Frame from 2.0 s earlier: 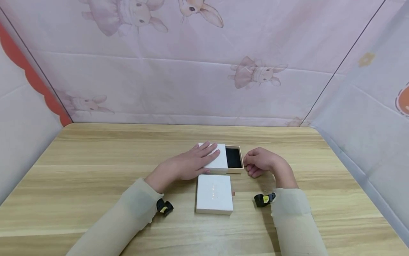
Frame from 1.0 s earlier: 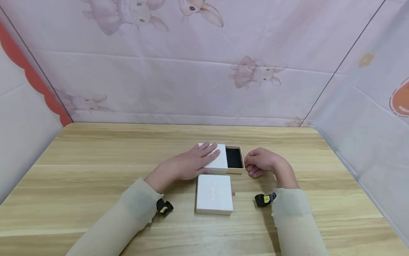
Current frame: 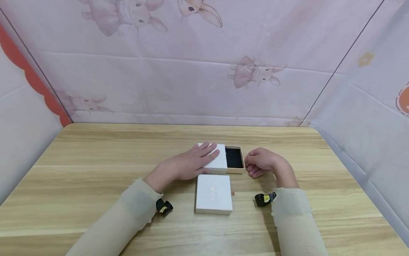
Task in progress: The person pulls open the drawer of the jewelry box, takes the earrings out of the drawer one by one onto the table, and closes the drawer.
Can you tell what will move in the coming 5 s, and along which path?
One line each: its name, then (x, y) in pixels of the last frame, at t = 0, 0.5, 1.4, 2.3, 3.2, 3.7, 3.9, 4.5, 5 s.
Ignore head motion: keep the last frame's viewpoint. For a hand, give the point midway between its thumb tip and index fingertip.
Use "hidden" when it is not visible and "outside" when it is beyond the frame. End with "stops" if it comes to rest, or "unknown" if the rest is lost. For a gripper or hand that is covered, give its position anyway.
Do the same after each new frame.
right hand: (243, 164) (243, 164) (244, 164) (246, 163) (225, 152) (226, 156) stops

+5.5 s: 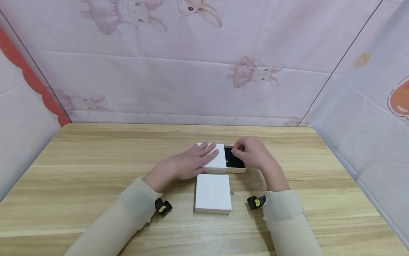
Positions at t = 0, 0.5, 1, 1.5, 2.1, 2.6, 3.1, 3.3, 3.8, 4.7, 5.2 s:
small silver earring: (232, 151) (240, 150) (246, 151) (247, 153) (249, 158) (249, 158) (250, 158) (250, 158) hidden hidden hidden
right hand: (231, 152) (238, 149) (247, 151) (250, 153) (248, 157) (249, 158) (254, 156) (250, 150) (228, 157) (225, 162) (226, 162)

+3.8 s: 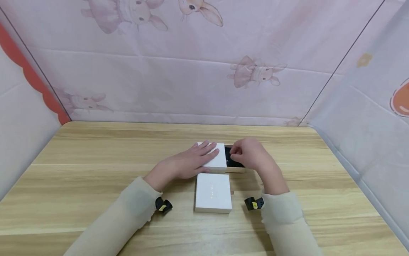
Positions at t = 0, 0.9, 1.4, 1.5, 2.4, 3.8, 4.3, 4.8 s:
small silver earring: (228, 161) (228, 160) (228, 161) (228, 162) (228, 162) (228, 162) (229, 161) (236, 157)

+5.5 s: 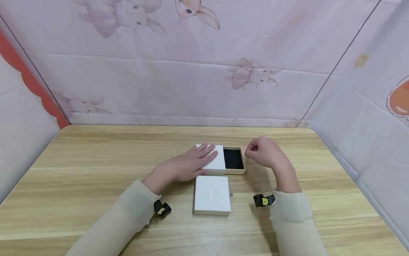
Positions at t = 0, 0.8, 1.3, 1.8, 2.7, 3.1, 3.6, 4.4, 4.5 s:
small silver earring: (245, 156) (249, 161) (251, 164) (250, 165) hidden hidden hidden hidden hidden
right hand: (246, 155) (251, 161) (251, 163) (252, 165) (245, 160) (244, 161) stops

